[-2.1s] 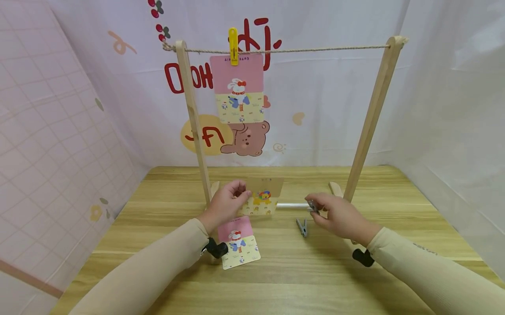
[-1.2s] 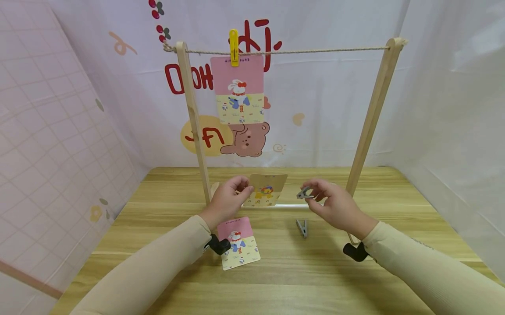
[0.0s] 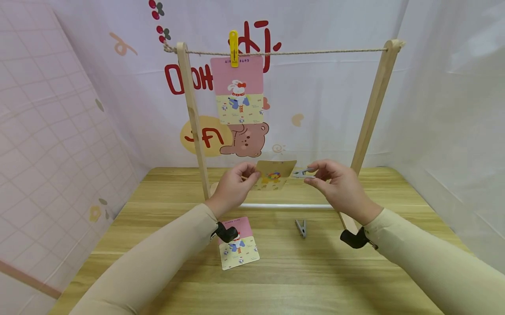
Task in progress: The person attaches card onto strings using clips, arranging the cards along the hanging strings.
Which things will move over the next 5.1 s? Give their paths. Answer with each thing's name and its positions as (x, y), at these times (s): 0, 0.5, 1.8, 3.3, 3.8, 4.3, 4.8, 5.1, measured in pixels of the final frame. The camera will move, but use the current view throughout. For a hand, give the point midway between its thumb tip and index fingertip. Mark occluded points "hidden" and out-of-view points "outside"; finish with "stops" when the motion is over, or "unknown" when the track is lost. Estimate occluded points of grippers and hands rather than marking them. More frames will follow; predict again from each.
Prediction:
tan and yellow lion card: (273, 175) (276, 167) (283, 139) (293, 121) (292, 103) (288, 93) (285, 87) (285, 85)
gray clothespin: (304, 174) (305, 165) (312, 135) (319, 111) (320, 99) (315, 73) (308, 53) (303, 52)
left hand: (260, 175) (262, 166) (270, 139) (277, 119) (277, 102) (272, 92) (271, 82) (270, 81)
right hand: (309, 176) (310, 166) (316, 135) (326, 113) (328, 100) (320, 74) (315, 53) (311, 50)

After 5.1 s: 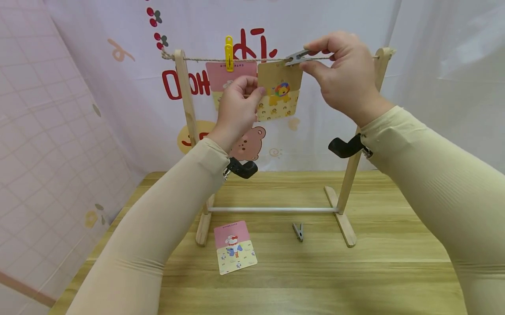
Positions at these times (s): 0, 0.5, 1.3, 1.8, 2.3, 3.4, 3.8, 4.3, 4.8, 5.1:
gray clothespin: (296, 58) (295, 55) (290, 61) (288, 65) (287, 65) (287, 63) (288, 61) (286, 58) stops
left hand: (265, 86) (265, 84) (265, 86) (265, 86) (264, 88) (263, 89) (261, 87) (259, 90) (253, 96) (251, 112)
right hand: (303, 56) (299, 53) (294, 55) (292, 59) (290, 61) (289, 54) (291, 50) (292, 55) (303, 71) (307, 96)

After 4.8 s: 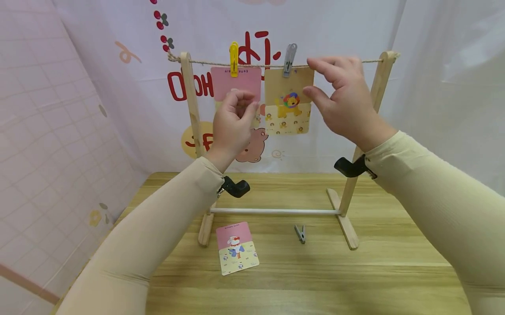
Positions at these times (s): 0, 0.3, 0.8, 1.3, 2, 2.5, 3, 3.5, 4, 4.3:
left hand: (257, 99) (254, 115) (255, 159) (252, 199) (246, 233) (242, 245) (241, 245) (239, 239) stops
right hand: (307, 75) (311, 99) (304, 161) (298, 200) (302, 228) (301, 240) stops

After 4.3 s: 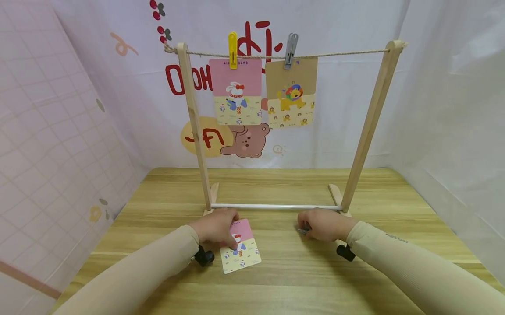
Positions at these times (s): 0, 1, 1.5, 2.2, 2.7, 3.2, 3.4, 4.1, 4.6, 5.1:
pink and yellow bunny card: (241, 247) (243, 247) (246, 243) (249, 238) (253, 235) (257, 227) (257, 226) (259, 217) (263, 211) (264, 207)
gray clothespin: (303, 229) (304, 228) (304, 227) (303, 227) (304, 225) (302, 220) (300, 216) (298, 210) (300, 205) (300, 203)
left hand: (238, 237) (242, 237) (247, 226) (248, 222) (252, 218) (252, 215) (251, 215) (251, 208) (254, 204) (254, 195)
right hand: (306, 235) (302, 231) (302, 231) (303, 230) (303, 229) (300, 223) (298, 221) (297, 213) (300, 208) (301, 205)

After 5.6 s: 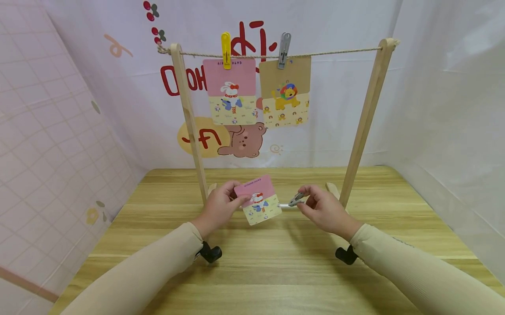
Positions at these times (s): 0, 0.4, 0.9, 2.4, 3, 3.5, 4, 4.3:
pink and yellow bunny card: (258, 200) (259, 195) (263, 187) (287, 159) (295, 149) (304, 142) (312, 135) (318, 128)
gray clothespin: (297, 199) (300, 193) (305, 182) (321, 154) (327, 143) (334, 135) (341, 128) (345, 120)
left hand: (248, 195) (251, 191) (256, 185) (279, 158) (287, 147) (295, 140) (304, 132) (309, 124)
right hand: (299, 202) (301, 195) (310, 184) (327, 157) (335, 145) (341, 138) (349, 130) (356, 123)

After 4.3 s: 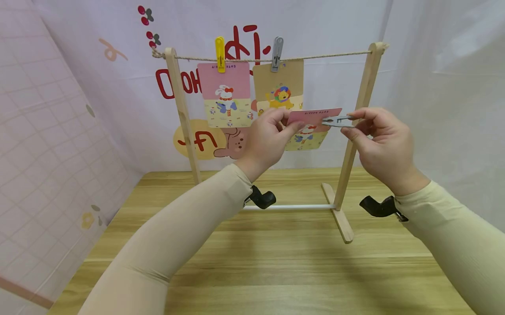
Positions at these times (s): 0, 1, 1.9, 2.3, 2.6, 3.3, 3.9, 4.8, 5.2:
pink and yellow bunny card: (311, 129) (315, 109) (322, 95) (326, 94) (325, 89) (325, 86) (325, 83) (322, 84) (321, 83)
gray clothespin: (338, 122) (345, 91) (344, 64) (346, 61) (346, 57) (343, 50) (339, 53) (340, 61) (338, 61)
left hand: (303, 125) (311, 102) (316, 85) (322, 82) (323, 76) (321, 75) stops
right hand: (348, 124) (358, 94) (356, 65) (358, 60) (357, 55) (352, 46) (348, 46) (344, 58) (341, 58)

